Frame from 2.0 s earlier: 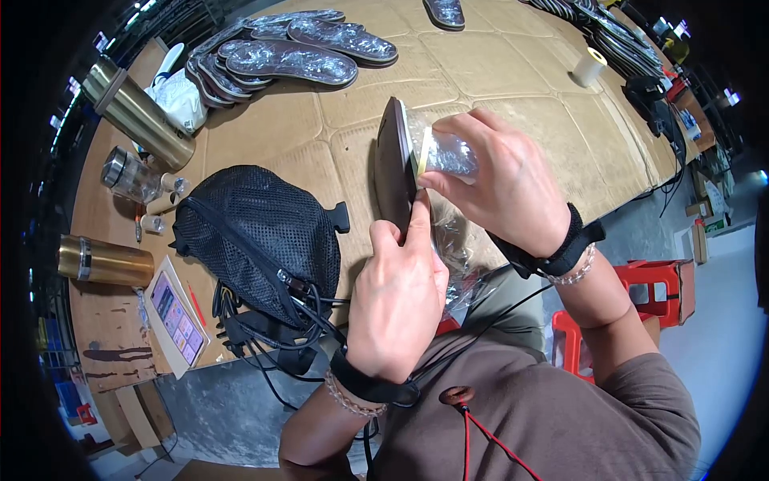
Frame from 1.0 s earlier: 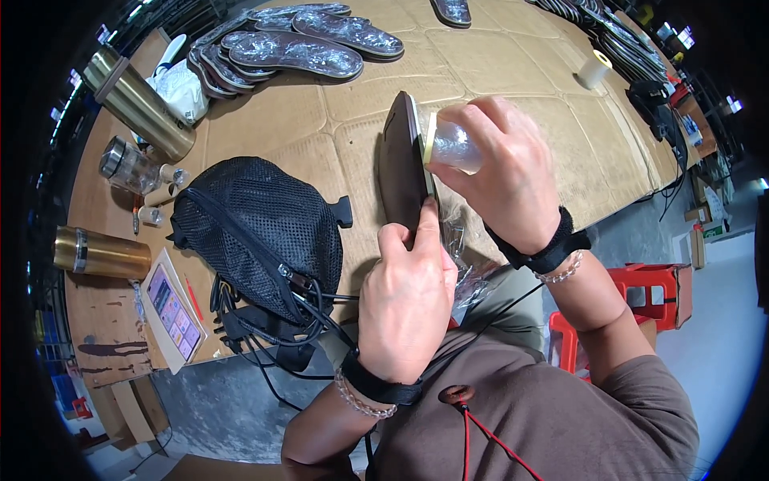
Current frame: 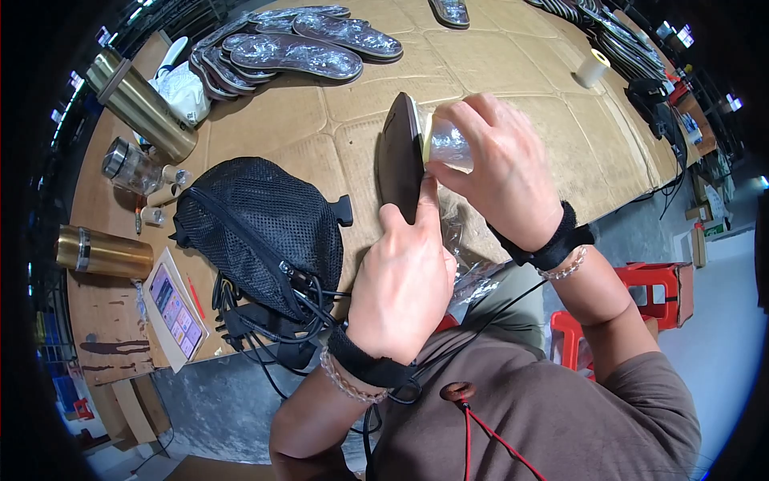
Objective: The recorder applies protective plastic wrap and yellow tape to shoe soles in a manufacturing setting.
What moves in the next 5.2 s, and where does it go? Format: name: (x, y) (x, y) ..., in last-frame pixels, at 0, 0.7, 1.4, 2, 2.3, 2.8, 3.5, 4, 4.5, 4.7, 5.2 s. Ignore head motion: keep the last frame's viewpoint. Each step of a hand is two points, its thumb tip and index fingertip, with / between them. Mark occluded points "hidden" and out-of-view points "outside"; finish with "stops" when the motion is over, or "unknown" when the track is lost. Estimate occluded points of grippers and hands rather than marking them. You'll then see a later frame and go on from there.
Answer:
brown shoe sole with clear film: (407, 196) (408, 197) (416, 202) (409, 209) (414, 209) (410, 215) (407, 223) (408, 226) (411, 229) (412, 227) (416, 225)
clear plastic wrap roll with yellow end: (448, 143) (455, 142) (457, 140) (450, 138) (453, 140) (450, 145) (443, 150) (439, 155) (453, 154) (448, 152) (450, 159)
left hand: (429, 247)/(422, 175) (430, 244)/(424, 182) (424, 231)/(375, 162) (406, 173)/(398, 94) (411, 178)/(405, 104) (415, 177)/(410, 108) (412, 171)/(412, 109) (410, 173)/(416, 112) (420, 178)/(418, 117) stops
right hand: (447, 162)/(447, 121) (449, 161)/(453, 123) (440, 158)/(448, 118) (431, 159)/(442, 120) (438, 163)/(441, 117) (434, 168)/(441, 126) (422, 173)/(438, 130) (418, 171)/(432, 143) (438, 172)/(442, 123) (438, 173)/(434, 125) (436, 177)/(432, 139)

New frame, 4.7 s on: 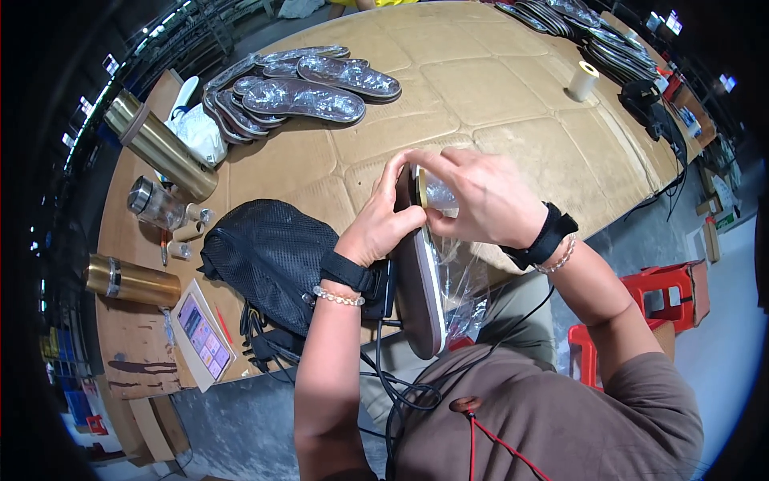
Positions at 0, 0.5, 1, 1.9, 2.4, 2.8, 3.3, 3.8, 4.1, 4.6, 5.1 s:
brown shoe sole with clear film: (418, 256) (421, 255) (421, 255) (448, 263) (464, 262) (480, 243) (487, 241) (487, 241) (484, 237) (482, 233) (498, 209)
clear plastic wrap roll with yellow end: (440, 191) (442, 197) (439, 193) (456, 179) (477, 161) (529, 135) (541, 134) (563, 143) stops
left hand: (422, 213)/(414, 155) (420, 213)/(416, 153) (418, 210)/(414, 152) (416, 235)/(419, 199) (451, 239)/(451, 212) (459, 244)/(454, 217) (452, 235)/(452, 192) outside outside outside (465, 424)/(481, 393)
right hand: (436, 207)/(429, 165) (435, 211)/(429, 177) (432, 203)/(429, 181) (436, 198)/(444, 154) (456, 174)/(470, 136) (545, 106)/(546, 103) (539, 142)/(547, 111) (534, 234)/(538, 197) (470, 332)/(525, 232) (509, 309)/(522, 222) (543, 234)/(553, 184)

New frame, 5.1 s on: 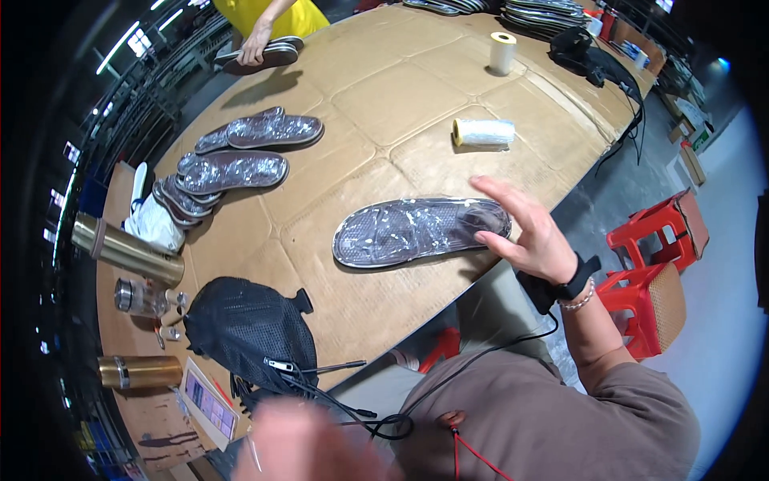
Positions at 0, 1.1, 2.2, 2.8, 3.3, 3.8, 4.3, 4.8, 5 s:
brown shoe sole with clear film: (423, 230) (424, 257) (433, 247) (431, 258) (423, 276) (420, 281) (432, 270) (420, 252) (422, 257)
left hand: (359, 460)/(372, 434) (413, 287)/(370, 219) (427, 281)/(375, 228) (428, 298)/(377, 243) (430, 303)/(376, 260) (392, 251)/(376, 248) (374, 254)/(364, 231) (448, 285)/(448, 260) (455, 294)/(448, 248)
right hand: (482, 238)/(478, 185) (461, 210)/(465, 204) (457, 212)/(461, 210) (462, 211)/(447, 185) (425, 232)/(428, 227) (413, 223)/(413, 212) (466, 212)/(475, 186) (451, 195)/(454, 195) (448, 197)/(451, 181)

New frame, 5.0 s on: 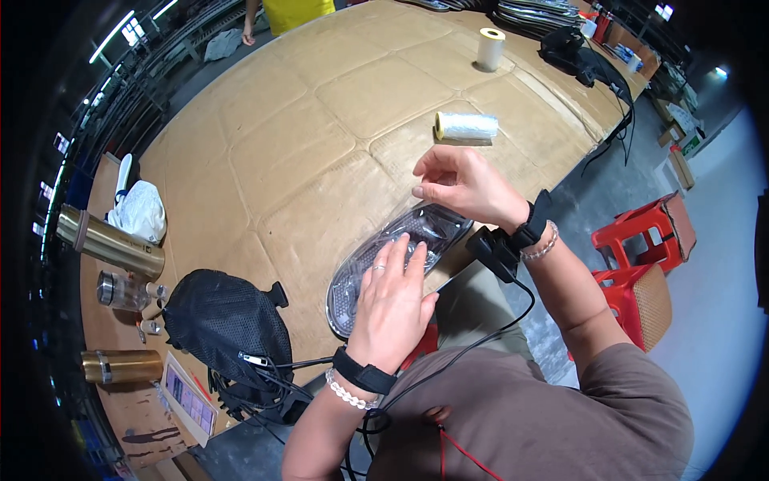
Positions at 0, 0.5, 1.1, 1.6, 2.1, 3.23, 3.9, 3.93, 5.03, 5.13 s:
brown shoe sole with clear film: (392, 256) (404, 240) (407, 244) (405, 243) (405, 237) stops
left hand: (428, 294)/(419, 247) (424, 287)/(418, 235) (375, 281)/(334, 228) (366, 265)/(344, 231) (413, 264)/(400, 270) (388, 266)/(389, 259) (387, 258)/(390, 249) (384, 255)/(389, 245) (403, 292)/(398, 266) (405, 299)/(402, 273)
right hand: (419, 194)/(423, 177) (432, 182)/(422, 169) (458, 206)/(457, 180) (474, 169)/(487, 137) (444, 262)/(447, 255) (418, 263)/(424, 258) (416, 267)/(419, 259) (416, 268)/(418, 260) (411, 290)/(397, 259) (426, 284)/(403, 258)

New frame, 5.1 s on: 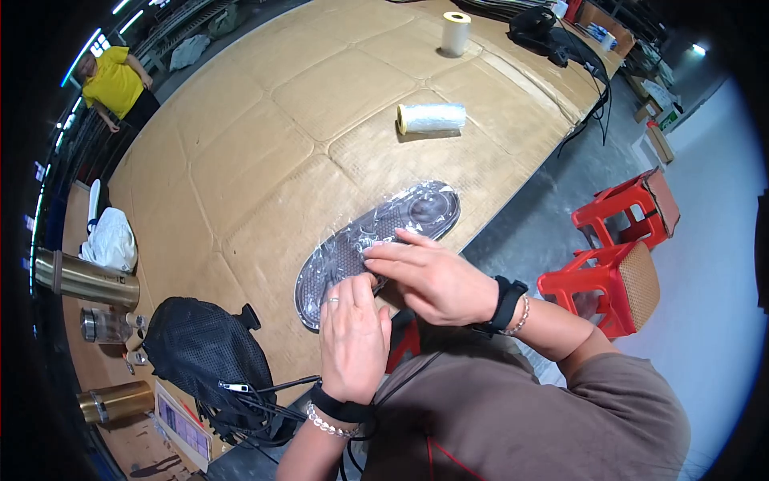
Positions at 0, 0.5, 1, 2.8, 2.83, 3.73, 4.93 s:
brown shoe sole with clear film: (374, 242) (380, 247) (372, 251) stops
left hand: (379, 308)/(373, 282) (364, 309)/(366, 275) (427, 284)/(435, 227) (325, 258)/(325, 242) (323, 258)/(324, 244) (313, 282)/(321, 275) (337, 325)/(342, 271)
right hand: (400, 292)/(373, 267) (430, 207)/(436, 197) (438, 189)/(436, 185) (432, 202)/(427, 196) (433, 207)/(428, 200) (438, 261)/(432, 248) (447, 262)/(433, 221)

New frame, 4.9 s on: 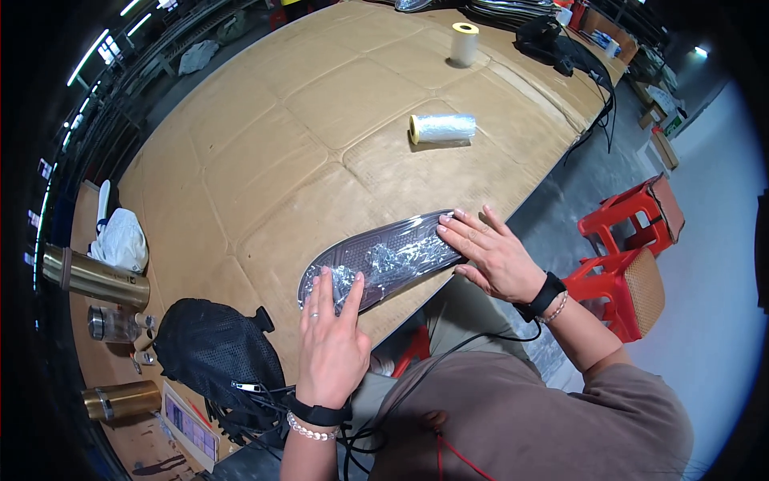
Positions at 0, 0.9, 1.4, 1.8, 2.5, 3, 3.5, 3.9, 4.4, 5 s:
brown shoe sole with clear film: (384, 259) (380, 253) (387, 262) (387, 270) (367, 277) (324, 276) (325, 280) (325, 282) (323, 274) (318, 272)
left hand: (350, 329)/(357, 277) (306, 333)/(281, 292) (325, 300)/(313, 279) (321, 297)/(323, 272) (324, 328)/(312, 315) (360, 297)/(244, 261) (353, 301)/(267, 258) (355, 306)/(275, 259) (342, 292)/(283, 257) (315, 272)/(320, 247)
right hand: (457, 269)/(444, 229) (344, 339)/(326, 277) (364, 321)/(338, 263) (406, 290)/(382, 277) (439, 253)/(429, 225) (412, 303)/(419, 285) (380, 318)/(379, 274) (366, 312)/(356, 284) (365, 318)/(356, 288) (364, 326)/(362, 285)

